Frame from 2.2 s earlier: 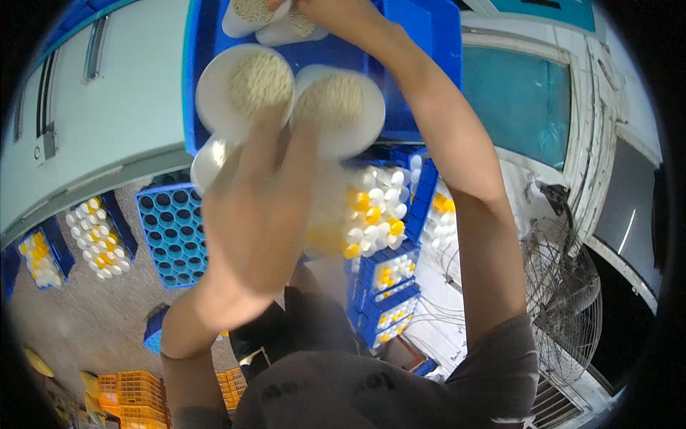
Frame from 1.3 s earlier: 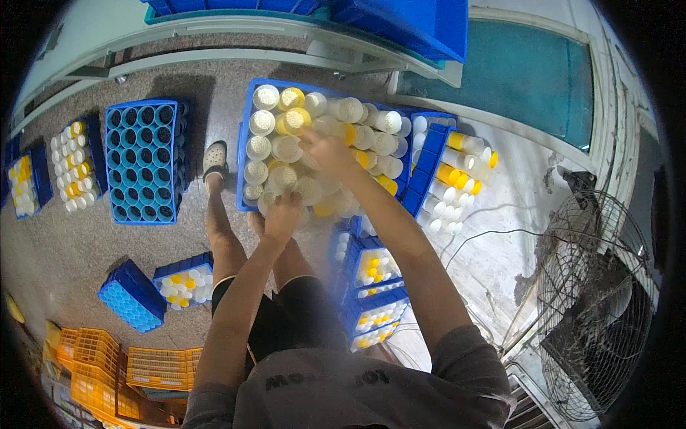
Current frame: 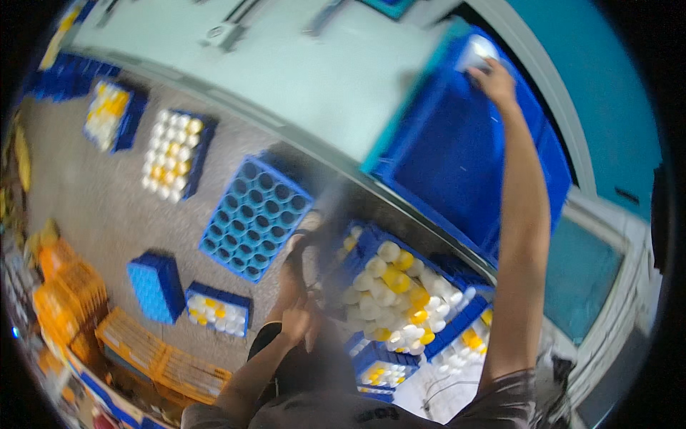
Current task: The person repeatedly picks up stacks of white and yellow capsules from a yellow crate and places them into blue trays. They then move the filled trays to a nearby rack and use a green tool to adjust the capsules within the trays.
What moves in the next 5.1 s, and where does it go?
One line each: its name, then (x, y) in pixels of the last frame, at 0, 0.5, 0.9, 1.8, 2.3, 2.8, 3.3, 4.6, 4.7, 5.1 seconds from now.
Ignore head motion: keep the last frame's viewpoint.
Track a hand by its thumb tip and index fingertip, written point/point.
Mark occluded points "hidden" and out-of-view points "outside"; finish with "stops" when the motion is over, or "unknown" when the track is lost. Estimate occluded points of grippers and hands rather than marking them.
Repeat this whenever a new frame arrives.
single white cup: (478, 53) (538, 208) (431, 279) hidden hidden hidden hidden hidden hidden hidden
empty blue tray: (450, 150) (450, 150) (450, 150) (466, 133) (316, 294) outside outside hidden hidden (128, 402)
empty blue tray: (549, 172) (549, 172) (549, 172) (535, 221) (483, 353) outside outside (113, 415) (114, 419) (118, 408)
left hand: (309, 311)/(310, 302) (310, 309)/(306, 308) (311, 329)/(308, 326) (456, 191)/(419, 192) (272, 366)/(272, 359) outside outside (124, 412)/(124, 410) (126, 418)/(125, 414) (128, 415)/(127, 408)
right hand: (471, 69)/(485, 57) (540, 236)/(544, 226) (433, 295)/(438, 289) (502, 255)/(510, 244) (461, 367)/(461, 366) outside outside (128, 423)/(128, 423) (124, 427)/(125, 428) (87, 384)/(90, 384)

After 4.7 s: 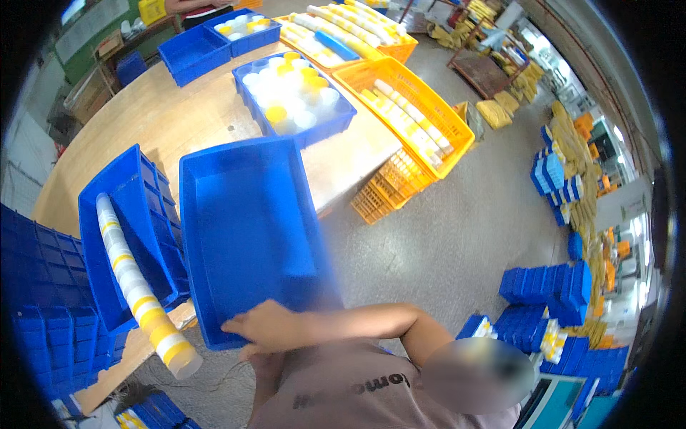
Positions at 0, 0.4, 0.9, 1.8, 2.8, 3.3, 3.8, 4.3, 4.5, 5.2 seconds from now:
empty blue tray: hidden (281, 334) (274, 300) (263, 229) (263, 229) (263, 229) hidden hidden hidden hidden
empty blue tray: (252, 238) (254, 228) (255, 198) (239, 170) (239, 170) (239, 170) (239, 170) hidden hidden hidden
blue tray of white and yellow cups: (293, 97) (294, 95) (285, 84) (416, 176) (317, 390) (345, 399) (326, 419) outside outside outside
green air blow gun: hidden hidden hidden (202, 255) (191, 213) (201, 267) outside outside outside outside
left hand: (262, 339)/(262, 320) (255, 322)/(262, 306) (267, 294)/(261, 290) (352, 223)/(313, 223) (364, 415)/(368, 417) (395, 397)/(397, 395) (369, 414)/(374, 412) outside/(332, 425) (324, 428)/(331, 423) outside
right hand: (243, 333)/(233, 316) (332, 119)/(325, 124) (326, 104)/(316, 117) (472, 182)/(462, 179) (191, 234)/(194, 227) (199, 266)/(200, 263) (334, 425)/(323, 423) outside outside outside

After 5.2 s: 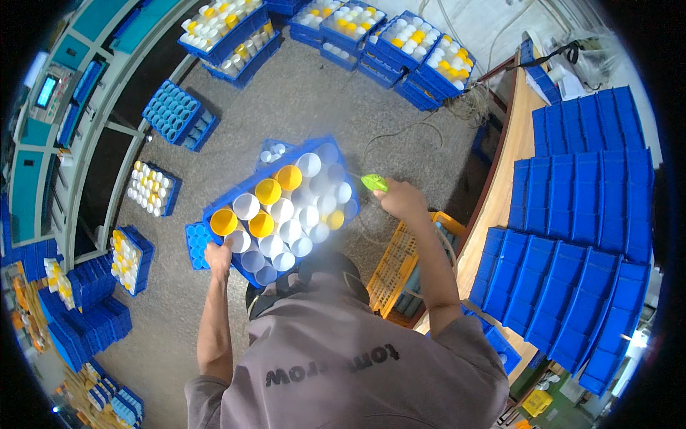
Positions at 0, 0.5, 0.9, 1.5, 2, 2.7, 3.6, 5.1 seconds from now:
blue tray of white and yellow cups: (282, 210) (281, 212) (279, 219) (277, 222) (280, 220) (282, 174) (267, 105) (256, 41)
green air blow gun: (374, 183) (369, 185) (335, 204) (287, 235) (297, 235) (318, 212) (346, 58) outside
left hand: (229, 238)/(223, 244) (229, 241)/(224, 249) (232, 241)/(221, 244) (235, 235)/(227, 233) (240, 231)/(235, 231) (239, 194)/(235, 197) (224, 146)/(225, 153) (225, 74)/(223, 85)
right hand: (379, 192)/(387, 187) (373, 188)/(383, 182) (344, 204)/(354, 196) (309, 229)/(315, 213) (319, 228)/(321, 209) (329, 225)/(340, 216) (364, 87)/(377, 89) (324, 9)/(329, 7)

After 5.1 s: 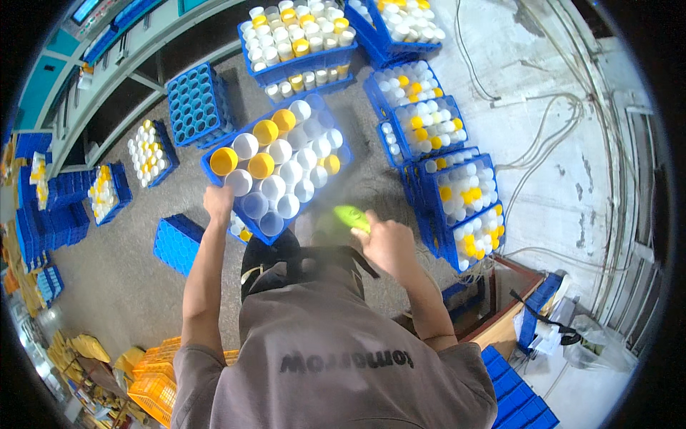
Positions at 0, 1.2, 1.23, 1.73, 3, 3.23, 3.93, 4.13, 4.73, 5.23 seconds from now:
blue tray of white and yellow cups: (277, 166) (207, 43) (209, 36) outside stops
blue tray of white and yellow cups: (240, 230) (240, 230) (240, 230) (240, 230) (251, 192) (244, 189) (232, 161) (248, 154) (290, 170) (308, 171)
green air blow gun: (352, 218) (339, 9) (340, 9) (333, 19) (343, 164) (297, 165) (242, 175) (272, 172) (376, 170) (403, 151)
left hand: (226, 187)/(221, 192) (174, 68)/(176, 71) (181, 59)/(182, 61) (228, 4)/(236, 8) (243, 229)/(246, 231) (239, 220)/(243, 222) (210, 189)/(205, 194) (220, 181)/(214, 188) (244, 202)/(239, 212) (251, 206)/(246, 209)
right hand: (357, 232)/(371, 219) (336, 12)/(349, 15) (337, 11)/(351, 13) (330, 23)/(341, 21) (341, 177)/(343, 169) (298, 172)/(296, 164) (238, 183)/(258, 177) (266, 182)/(289, 179) (368, 180)/(385, 191) (395, 161)/(412, 176)

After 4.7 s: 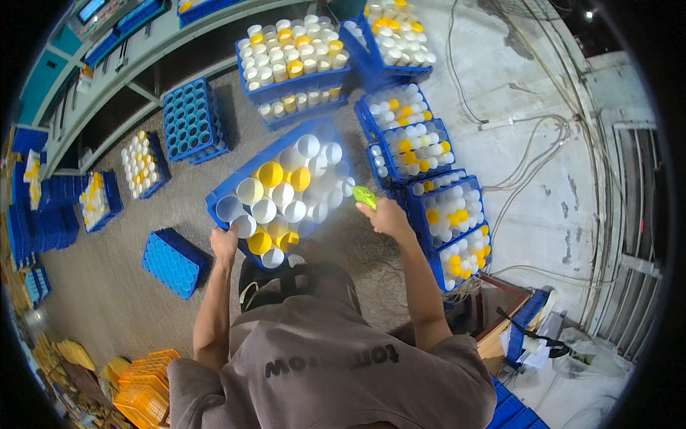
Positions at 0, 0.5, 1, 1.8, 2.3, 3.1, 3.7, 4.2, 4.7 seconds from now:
blue tray of white and yellow cups: (281, 193) (304, 199) (300, 209) (292, 233) (288, 219) (275, 204) (281, 204) (283, 194) (276, 192)
green air blow gun: (364, 196) (391, 178) (366, 199) (314, 232) (316, 250) (347, 212) (386, 194) (384, 209) (350, 238)
left hand: (235, 223)/(230, 232) (242, 227)/(237, 229) (251, 222)/(246, 229) (253, 223)/(241, 223) (249, 218)/(241, 223) (234, 229)/(229, 240) (237, 232)/(233, 238) (232, 230)/(232, 235) (232, 221)/(229, 229)
right hand: (356, 206)/(372, 216) (382, 188)/(398, 202) (362, 212)/(376, 221) (311, 246)/(329, 237) (315, 262)/(334, 258) (342, 224)/(358, 226) (380, 201)/(392, 212) (378, 218)/(390, 231) (348, 251)/(364, 254)

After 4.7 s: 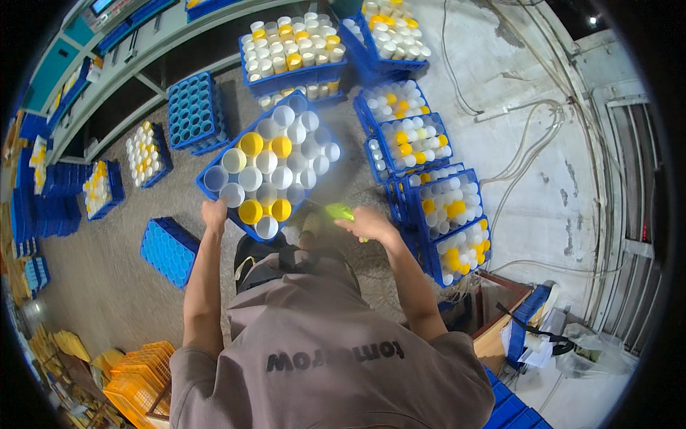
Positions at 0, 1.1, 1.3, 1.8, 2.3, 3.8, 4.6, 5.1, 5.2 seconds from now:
blue tray of white and yellow cups: (268, 167) (276, 138) (270, 124) (274, 70) outside outside stops
green air blow gun: (339, 212) (369, 149) (374, 99) (402, 119) hidden hidden hidden hidden hidden
left hand: (226, 198)/(222, 206) (225, 153)/(221, 161) (215, 136)/(216, 138) (222, 92)/(223, 94) outside/(280, 0) (129, 206)/(132, 208) (100, 191)/(106, 192) (105, 225)/(111, 225) (97, 232)/(103, 234)
right hand: (336, 224)/(353, 230) (362, 155)/(385, 161) (367, 103)/(389, 113) (401, 129)/(411, 124) (420, 139)/(424, 140) (138, 54)/(141, 46) (114, 23)/(115, 10) (114, 108)/(116, 97) (115, 154)/(120, 149)

